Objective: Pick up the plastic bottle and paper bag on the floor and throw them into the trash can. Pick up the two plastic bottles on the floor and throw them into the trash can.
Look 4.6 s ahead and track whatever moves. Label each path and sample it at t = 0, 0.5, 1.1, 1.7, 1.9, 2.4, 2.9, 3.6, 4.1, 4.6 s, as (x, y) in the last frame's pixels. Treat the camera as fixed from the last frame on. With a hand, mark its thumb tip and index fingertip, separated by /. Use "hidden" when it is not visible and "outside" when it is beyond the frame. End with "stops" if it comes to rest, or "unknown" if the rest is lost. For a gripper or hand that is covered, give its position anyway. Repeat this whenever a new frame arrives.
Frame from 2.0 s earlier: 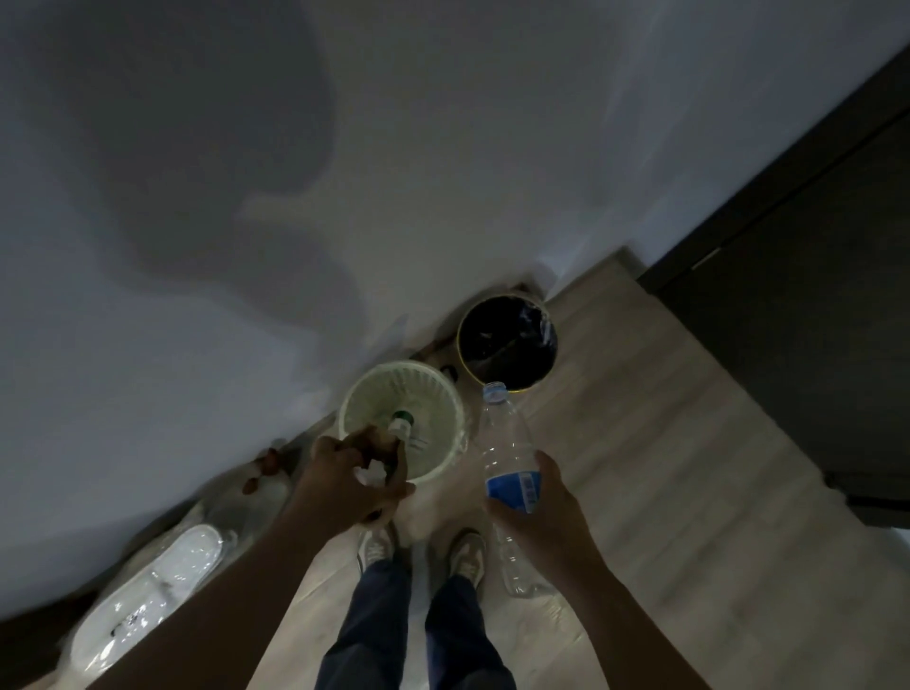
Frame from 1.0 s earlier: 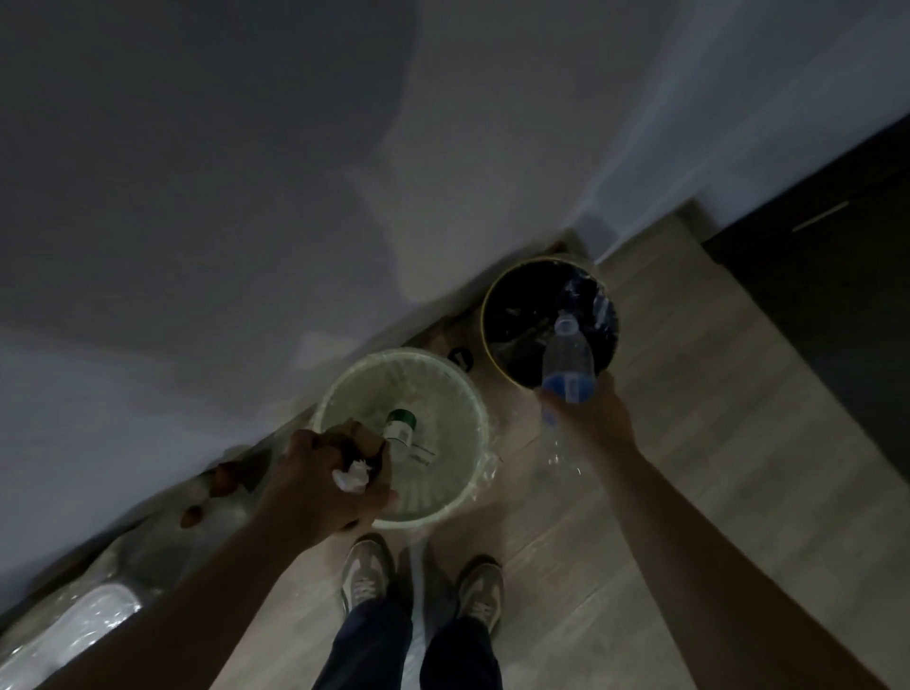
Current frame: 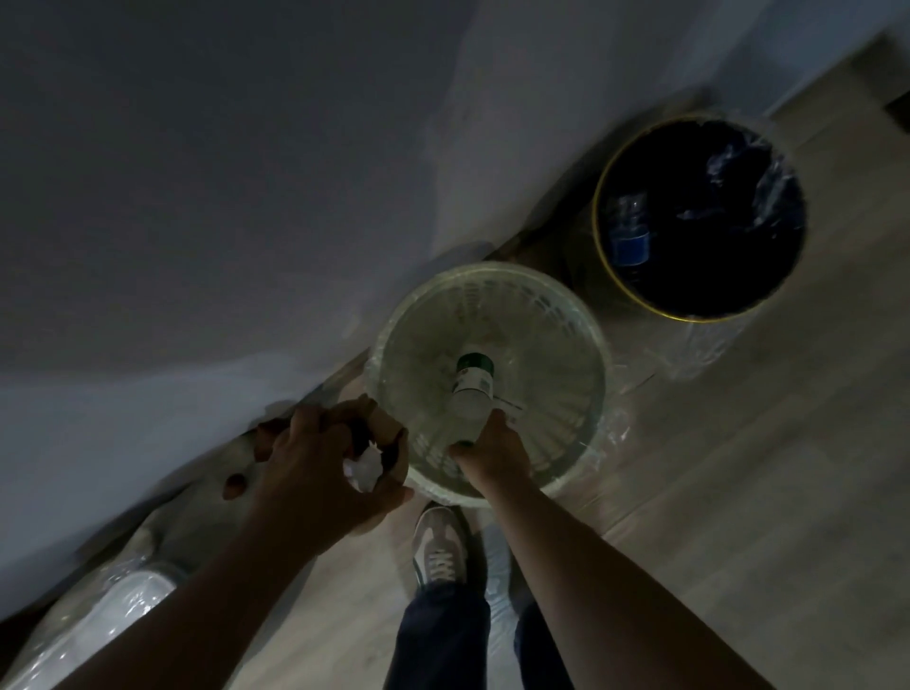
crumpled brown paper bag with white tissue: (370, 455) (435, 399) (480, 366) (477, 364) (477, 364) (477, 364) (477, 364) hidden hidden hidden
plastic bottle with green label and cap: (471, 394) (616, 348) (868, 207) (808, 217) (808, 217) hidden hidden hidden hidden hidden
left hand: (414, 489)/(361, 450) (505, 445)/(446, 366) (515, 393)/(495, 346) (493, 435)/(464, 390) (511, 463)/(451, 368) unknown
right hand: (456, 440)/(495, 411) (677, 382)/(686, 376) outside (825, 316)/(861, 278) outside unknown

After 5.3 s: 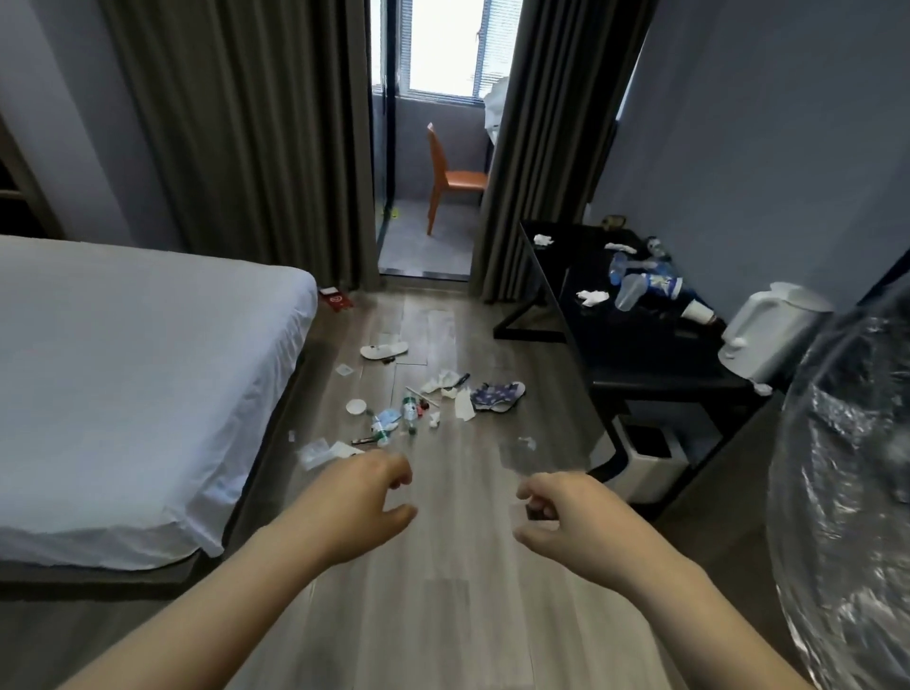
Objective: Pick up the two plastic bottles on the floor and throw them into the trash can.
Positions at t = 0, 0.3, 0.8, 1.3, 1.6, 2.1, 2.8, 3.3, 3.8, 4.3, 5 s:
left hand: (420, 501)/(416, 477) (434, 396)/(429, 387) (434, 320)/(428, 317) (399, 288)/(392, 289) (398, 290)/(392, 292) (393, 358)/(389, 360) (388, 417)/(375, 411) (389, 428)/(370, 415) stops
right hand: (512, 524)/(509, 492) (499, 406)/(499, 388) (487, 323)/(485, 317) (445, 288)/(445, 287) (439, 295)/(439, 297) (425, 344)/(424, 344) (411, 411)/(412, 410) (415, 412)/(417, 410) (403, 412)/(412, 405) (411, 417)/(418, 401) (411, 420)/(417, 408)

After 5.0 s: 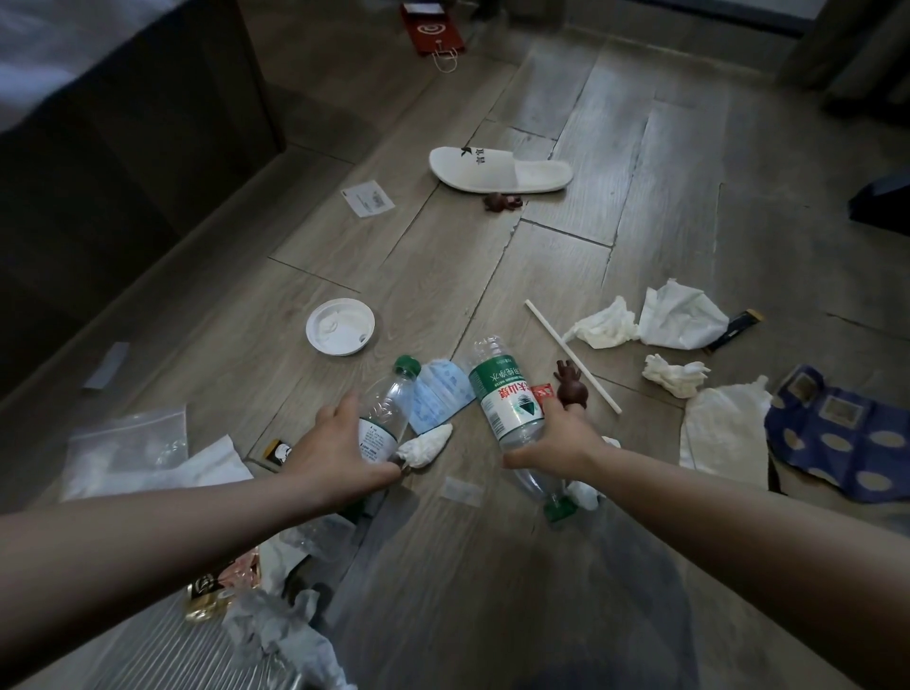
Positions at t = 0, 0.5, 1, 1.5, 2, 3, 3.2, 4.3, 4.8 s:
plastic bottle with green label and cap: (365, 451) (364, 448) (362, 449) (372, 449) (399, 405) hidden hidden hidden hidden
plastic bottle with green label and cap: (519, 424) (518, 422) (528, 418) (558, 402) (541, 382) hidden hidden hidden hidden
left hand: (402, 464)/(364, 380) (402, 463)/(363, 373) (397, 469)/(363, 382) (423, 470)/(385, 381) (443, 416)/(402, 358) unknown
right hand: (501, 460)/(538, 401) (508, 461)/(538, 413) (523, 462)/(539, 424) (533, 442)/(551, 418) (514, 382)/(536, 385) unknown

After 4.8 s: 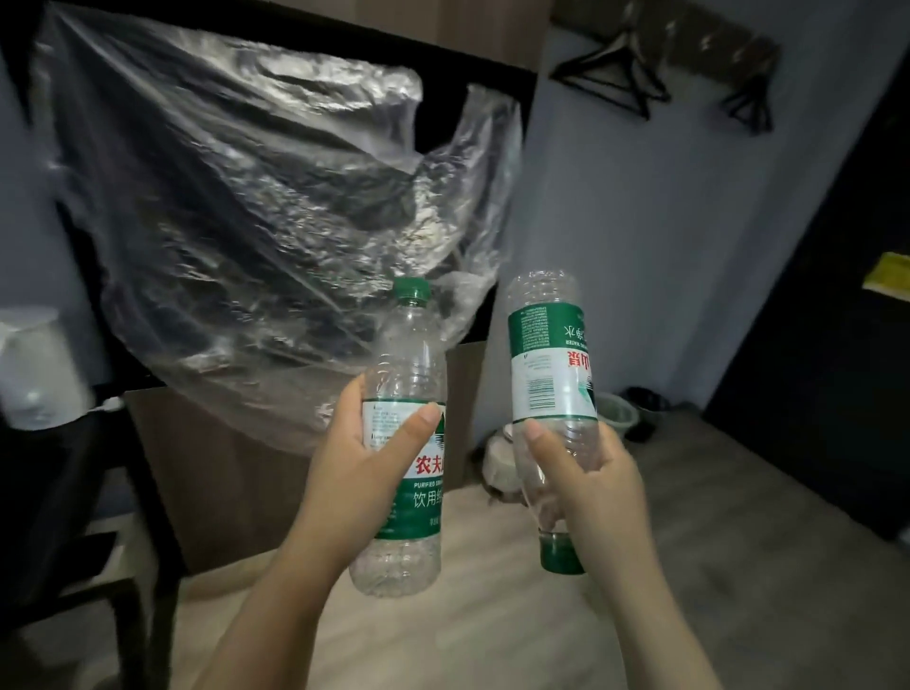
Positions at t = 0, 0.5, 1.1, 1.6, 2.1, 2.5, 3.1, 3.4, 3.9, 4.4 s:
plastic bottle with green label and cap: (402, 441) (575, 422) (592, 398) (613, 371) (612, 343) (604, 347) (615, 347) (611, 353) (618, 347) (623, 356)
plastic bottle with green label and cap: (555, 413) (721, 446) (733, 437) (745, 397) (731, 374) (709, 375) (708, 362) (701, 368) (691, 365) (684, 386)
left hand: (436, 408)/(408, 374) (659, 379)/(633, 355) (636, 335)/(630, 319) (672, 321)/(661, 302) (657, 293)/(647, 283) (643, 294)/(638, 284) (665, 296)/(657, 291) (661, 299)/(652, 295) (660, 289)/(648, 288) (666, 298)/(657, 295)
right hand: (528, 435)/(535, 423) (727, 407)/(736, 415) (701, 359)/(711, 368) (737, 329)/(745, 337) (711, 306)/(719, 315) (692, 303)/(696, 310) (709, 299)/(714, 307) (703, 304)/(708, 310) (688, 302)/(697, 309) (690, 319)/(699, 331)

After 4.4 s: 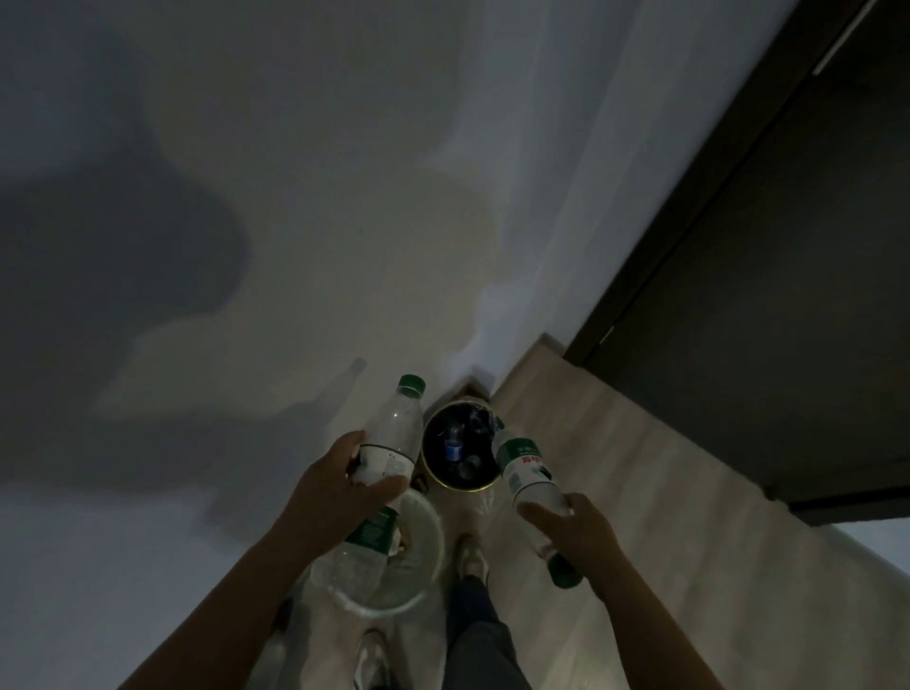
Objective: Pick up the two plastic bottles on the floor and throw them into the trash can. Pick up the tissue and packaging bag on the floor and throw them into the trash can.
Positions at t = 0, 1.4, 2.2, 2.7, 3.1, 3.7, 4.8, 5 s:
plastic bottle with green label and cap: (378, 487) (468, 433) (461, 446) (461, 446) hidden hidden hidden hidden
plastic bottle with green label and cap: (533, 492) hidden (477, 424) (477, 424) hidden hidden hidden hidden
left hand: (403, 476)/(380, 432) (482, 390)/(473, 362) (438, 410)/(431, 403) (304, 451)/(296, 409) (13, 426)/outside outside unknown
right hand: (516, 502)/(550, 498) (554, 441)/(558, 434) (526, 435)/(533, 422) (402, 424)/(408, 406) (134, 376)/(86, 305) outside unknown

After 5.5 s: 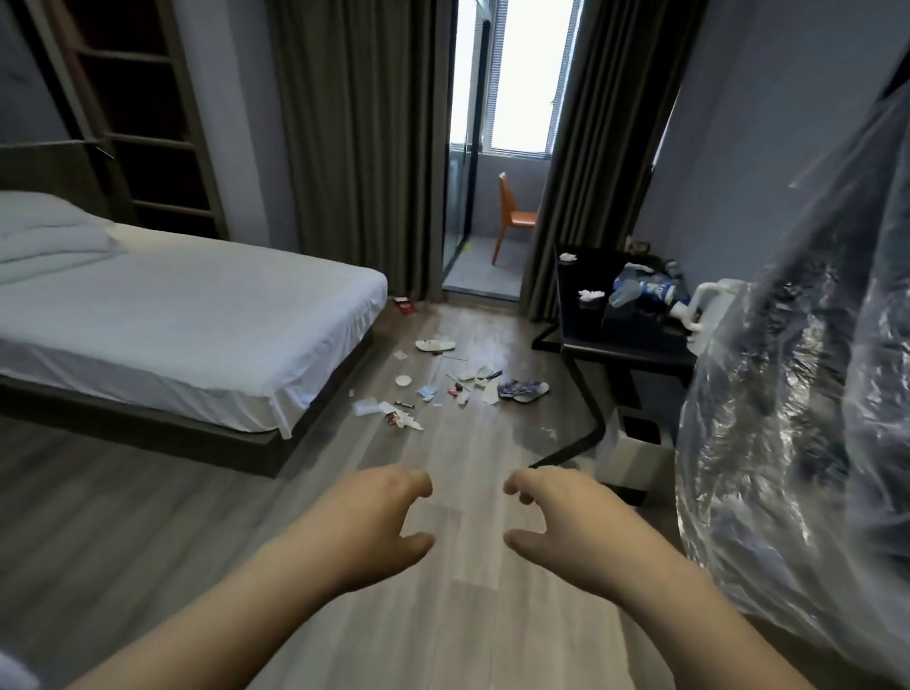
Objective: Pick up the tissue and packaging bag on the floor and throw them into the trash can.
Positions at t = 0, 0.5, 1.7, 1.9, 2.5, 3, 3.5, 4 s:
left hand: (443, 523)/(443, 476) (380, 363)/(385, 346) (404, 277)/(404, 274) (403, 270)/(400, 270) (406, 261)/(403, 262) (415, 289)/(411, 291) (401, 356)/(398, 357) (398, 405)/(396, 400)
right hand: (501, 521)/(494, 472) (425, 366)/(429, 348) (440, 278)/(441, 274) (437, 271)/(438, 269) (437, 265)/(438, 264) (446, 284)/(446, 284) (430, 346)/(430, 346) (416, 391)/(413, 389)

